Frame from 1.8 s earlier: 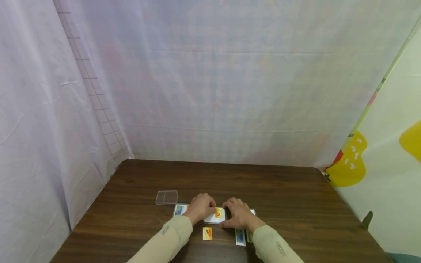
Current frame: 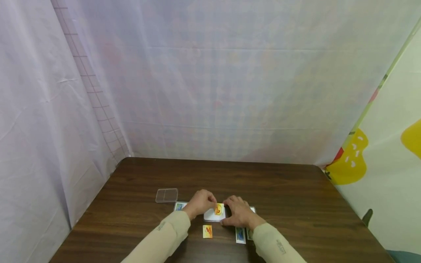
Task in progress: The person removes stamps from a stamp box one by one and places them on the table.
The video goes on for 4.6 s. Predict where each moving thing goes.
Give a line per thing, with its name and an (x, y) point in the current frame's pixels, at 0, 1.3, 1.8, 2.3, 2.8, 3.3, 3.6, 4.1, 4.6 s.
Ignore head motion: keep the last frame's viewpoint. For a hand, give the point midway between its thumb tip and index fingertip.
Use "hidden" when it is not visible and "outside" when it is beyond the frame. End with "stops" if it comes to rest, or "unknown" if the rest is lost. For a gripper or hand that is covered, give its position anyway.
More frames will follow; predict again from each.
yellow and orange stamp: (218, 209) (217, 204) (214, 204) (213, 209) (215, 218) (218, 229) (218, 235) stops
left hand: (222, 203) (220, 200) (216, 201) (215, 205) (218, 213) (220, 224) stops

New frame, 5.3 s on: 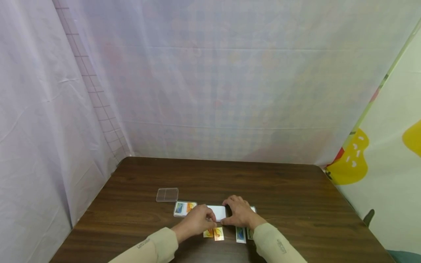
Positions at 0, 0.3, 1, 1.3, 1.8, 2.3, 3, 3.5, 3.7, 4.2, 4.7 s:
left hand: (221, 222) (222, 219) (211, 205) (204, 200) (193, 193) (183, 191) (172, 192) stops

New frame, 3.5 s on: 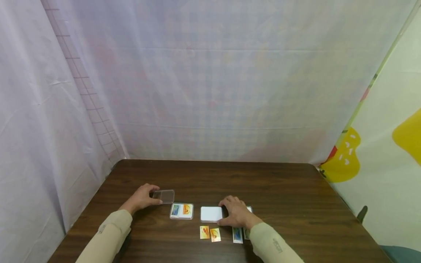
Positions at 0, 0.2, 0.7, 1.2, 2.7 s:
clear plastic box lid: (163, 197) (163, 197) (164, 197) (164, 197) (182, 191)
left hand: (168, 194) (167, 195) (167, 195) (168, 196) (186, 190)

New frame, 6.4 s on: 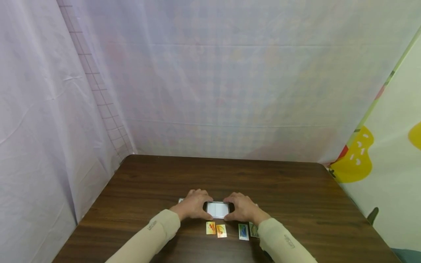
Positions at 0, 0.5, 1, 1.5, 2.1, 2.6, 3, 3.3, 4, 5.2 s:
left hand: (219, 208) (219, 208) (219, 208) (219, 208) (219, 208) (219, 207) (218, 203) (214, 200) (204, 199) (193, 202)
right hand: (229, 208) (229, 208) (229, 209) (229, 209) (229, 209) (229, 208) (229, 206) (228, 202) (226, 202) (217, 204)

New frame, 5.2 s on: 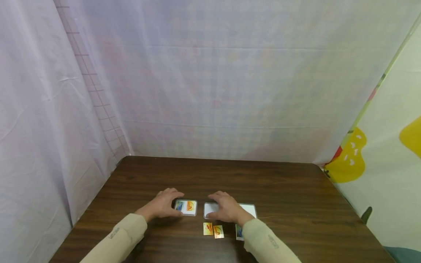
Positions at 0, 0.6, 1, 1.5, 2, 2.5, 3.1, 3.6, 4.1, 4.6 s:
right hand: (214, 204) (208, 205) (204, 204) (201, 205) stops

